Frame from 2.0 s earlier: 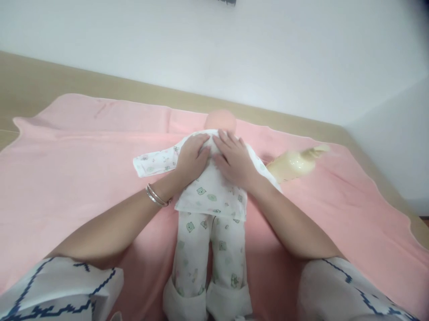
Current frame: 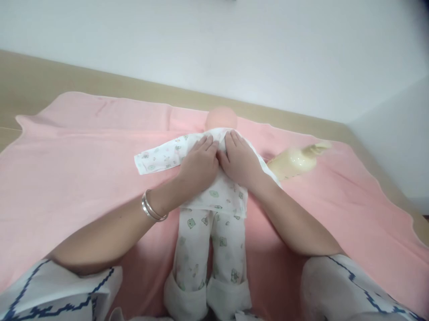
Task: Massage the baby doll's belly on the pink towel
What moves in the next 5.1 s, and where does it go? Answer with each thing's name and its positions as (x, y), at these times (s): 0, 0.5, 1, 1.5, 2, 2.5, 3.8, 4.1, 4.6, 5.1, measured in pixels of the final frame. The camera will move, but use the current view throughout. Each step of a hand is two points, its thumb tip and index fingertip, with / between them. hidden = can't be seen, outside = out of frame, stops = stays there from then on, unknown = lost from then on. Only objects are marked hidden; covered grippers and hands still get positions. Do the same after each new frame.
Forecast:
left hand: (212, 155)/(219, 145) (210, 143)/(213, 138) (211, 143)/(211, 135) (216, 152)/(220, 147) (215, 146)/(214, 135) (217, 152)/(215, 139) (212, 146)/(215, 134) (212, 146)/(215, 134) (214, 150)/(214, 138) (215, 151)/(218, 141)
right hand: (219, 150)/(226, 134) (219, 156)/(224, 140) (222, 147)/(225, 132) (223, 147)/(226, 132) (221, 155)/(225, 143) (222, 147)/(228, 132) (218, 151)/(224, 133) (219, 150)/(223, 133) (223, 148)/(225, 133) (225, 149)/(226, 138)

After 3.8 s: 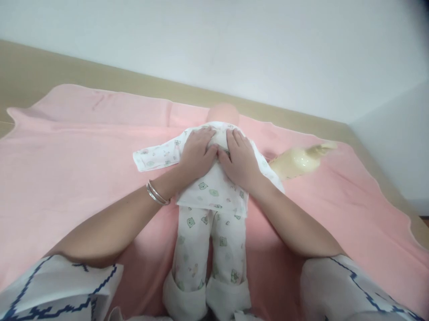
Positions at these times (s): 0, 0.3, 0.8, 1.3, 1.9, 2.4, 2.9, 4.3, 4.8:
left hand: (214, 144)/(217, 132) (214, 144)/(217, 132) (216, 148)/(215, 136) (217, 149)/(220, 139) (216, 144)/(213, 134) (216, 150)/(221, 149) (213, 141)/(213, 130) (221, 152)/(222, 139) (216, 150)/(218, 146)
right hand: (220, 149)/(225, 131) (220, 149)/(225, 131) (225, 146)/(227, 131) (227, 148)/(228, 137) (224, 149)/(229, 135) (225, 146)/(233, 134) (222, 154)/(229, 138) (227, 141)/(227, 139) (222, 157)/(226, 144)

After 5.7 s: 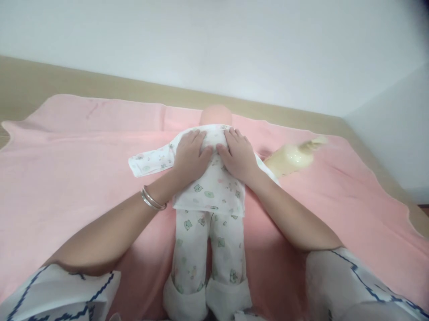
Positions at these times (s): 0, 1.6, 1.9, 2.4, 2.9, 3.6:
left hand: (209, 146)/(206, 134) (205, 145)/(207, 135) (206, 146)/(206, 135) (205, 145)/(207, 136) (295, 120)/(306, 117) (297, 116)/(310, 126)
right hand: (221, 144)/(224, 132) (213, 159)/(205, 138) (221, 155)/(216, 124) (210, 162)/(206, 143) (297, 132)/(280, 122) unknown

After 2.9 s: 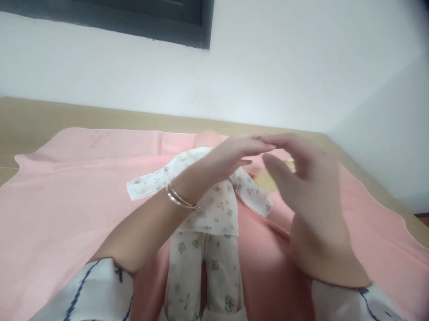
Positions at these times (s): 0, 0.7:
left hand: (268, 145)/(279, 142) (271, 141)/(287, 148)

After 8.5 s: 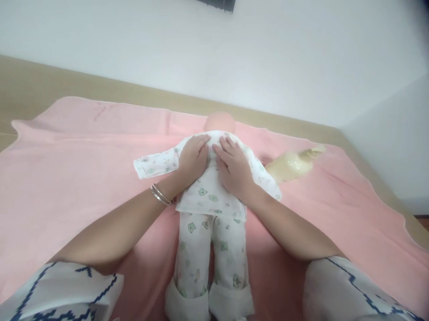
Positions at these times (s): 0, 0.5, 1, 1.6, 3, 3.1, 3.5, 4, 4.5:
left hand: (205, 146)/(211, 139) (204, 143)/(210, 138) (201, 145)/(210, 139) (200, 147)/(209, 139) (211, 154)/(206, 152) (212, 159)/(210, 152) (211, 151)/(209, 149) (215, 163)/(212, 155) (213, 150)/(212, 154)
right hand: (220, 157)/(210, 147) (215, 155)/(215, 139) (207, 171)/(202, 152) (206, 176)/(206, 155) (219, 152)/(226, 147) (219, 152)/(227, 149) (217, 163)/(223, 147) (222, 150)/(225, 148) (222, 152)/(228, 152)

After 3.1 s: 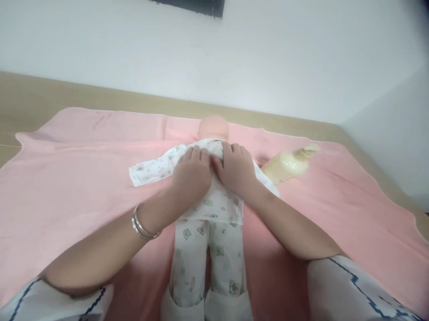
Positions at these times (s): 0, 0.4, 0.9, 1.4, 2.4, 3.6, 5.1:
left hand: (206, 163)/(205, 156) (206, 154)/(205, 153) (209, 166)/(207, 158) (207, 153)/(207, 158) (209, 161)/(210, 158) (210, 154)/(208, 155) (207, 150)/(205, 151)
right hand: (214, 155)/(222, 151) (212, 167)/(218, 150) (216, 153)/(220, 150) (217, 155)/(223, 154) (216, 156)/(222, 147) (219, 156)/(222, 160) (216, 154)/(220, 149)

